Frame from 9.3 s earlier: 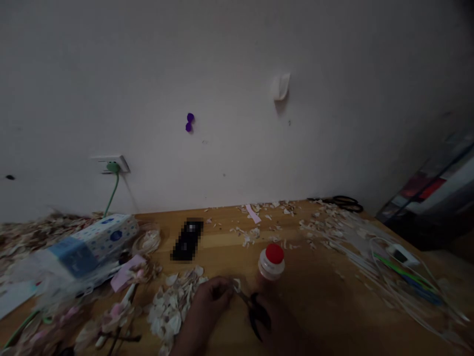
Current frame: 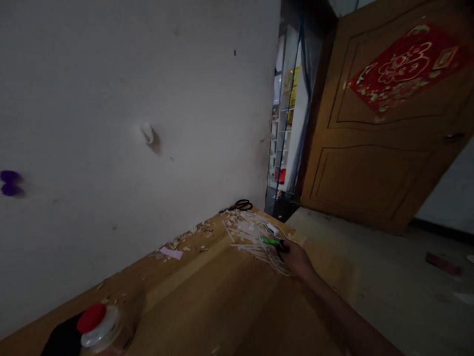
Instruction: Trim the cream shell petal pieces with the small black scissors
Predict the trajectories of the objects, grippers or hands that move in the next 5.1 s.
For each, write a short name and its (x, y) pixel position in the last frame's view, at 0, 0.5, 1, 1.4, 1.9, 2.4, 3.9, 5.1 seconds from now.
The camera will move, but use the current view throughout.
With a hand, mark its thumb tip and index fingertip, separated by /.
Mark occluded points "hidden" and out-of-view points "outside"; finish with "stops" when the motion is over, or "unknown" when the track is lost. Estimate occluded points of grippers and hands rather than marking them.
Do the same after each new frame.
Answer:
small black scissors: (280, 246) outside outside outside outside outside outside outside
right hand: (276, 247)/(279, 252) outside outside outside outside outside outside outside

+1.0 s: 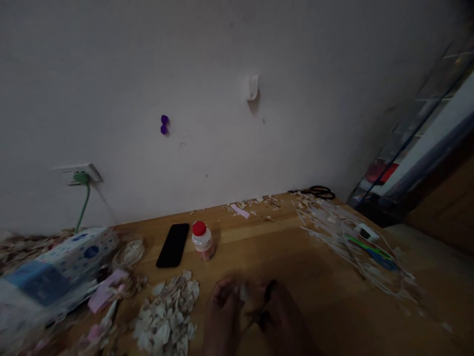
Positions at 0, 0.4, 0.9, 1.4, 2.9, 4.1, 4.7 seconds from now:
small black scissors: (261, 309) (257, 309) (268, 292) (266, 297) (263, 301) (255, 308) (256, 309)
cream shell petal piece: (243, 293) (236, 292) (250, 286) (252, 291) (248, 291) (226, 283) (228, 285)
left hand: (240, 287)/(233, 282) (238, 289)/(237, 287) (250, 294)/(253, 300) (246, 295)/(250, 294) (248, 298)/(245, 286) (228, 286)/(226, 280) (232, 287)/(232, 278)
right hand: (264, 313)/(254, 288) (258, 316)/(250, 303) (254, 292)/(256, 304) (257, 295)/(256, 297) (258, 304)/(255, 298) (257, 317)/(256, 312) (257, 315)/(255, 309)

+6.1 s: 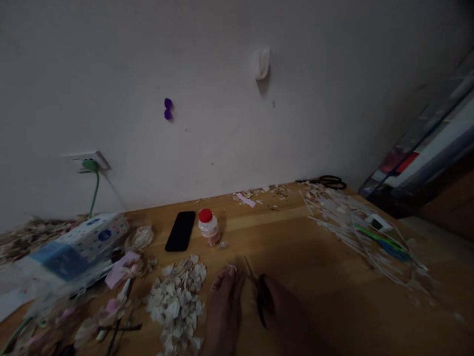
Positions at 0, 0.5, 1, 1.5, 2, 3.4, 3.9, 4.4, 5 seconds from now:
cream shell petal piece: (232, 269) (237, 270) (240, 273) (240, 273) (242, 275) (241, 277) (245, 280) stops
left hand: (234, 272)/(231, 271) (238, 273)/(234, 272) (242, 273)/(241, 271) (242, 274)/(243, 275) (244, 275)/(246, 279) (248, 279)/(249, 287) (247, 278)/(248, 283) (245, 282)/(247, 286) (249, 279)/(250, 282)
right hand: (259, 294)/(257, 294) (257, 300)/(258, 302) (257, 299)/(259, 305) (257, 302)/(258, 305) (258, 301)/(259, 302) (260, 302)/(262, 308) stops

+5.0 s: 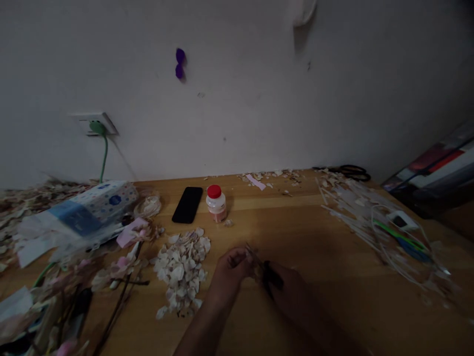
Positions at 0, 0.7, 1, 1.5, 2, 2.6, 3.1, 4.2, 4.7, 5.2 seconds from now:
left hand: (254, 257)/(253, 259) (252, 254)/(250, 260) (250, 256)/(250, 262) (248, 256)/(251, 261) (249, 255)/(251, 261) (252, 256)/(250, 260) (253, 260)/(249, 256) (251, 261)/(242, 259) stops
right hand: (263, 277)/(262, 281) (261, 277)/(263, 282) (263, 278)/(263, 283) (263, 279)/(265, 286) (262, 279)/(264, 285) (264, 279)/(264, 286) (264, 281)/(264, 286) (265, 285)/(264, 288) stops

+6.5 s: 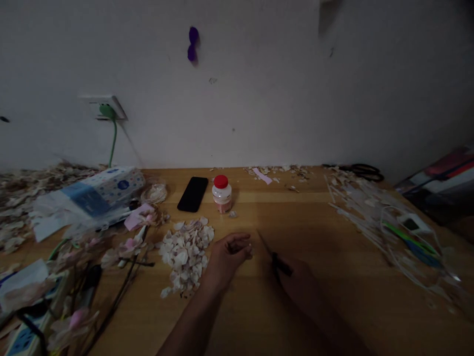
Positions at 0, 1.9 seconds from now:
small black scissors: (275, 260) (254, 250)
left hand: (256, 248)/(251, 239) (200, 188)/(187, 189)
right hand: (272, 262)/(271, 270) (254, 249)/(249, 246)

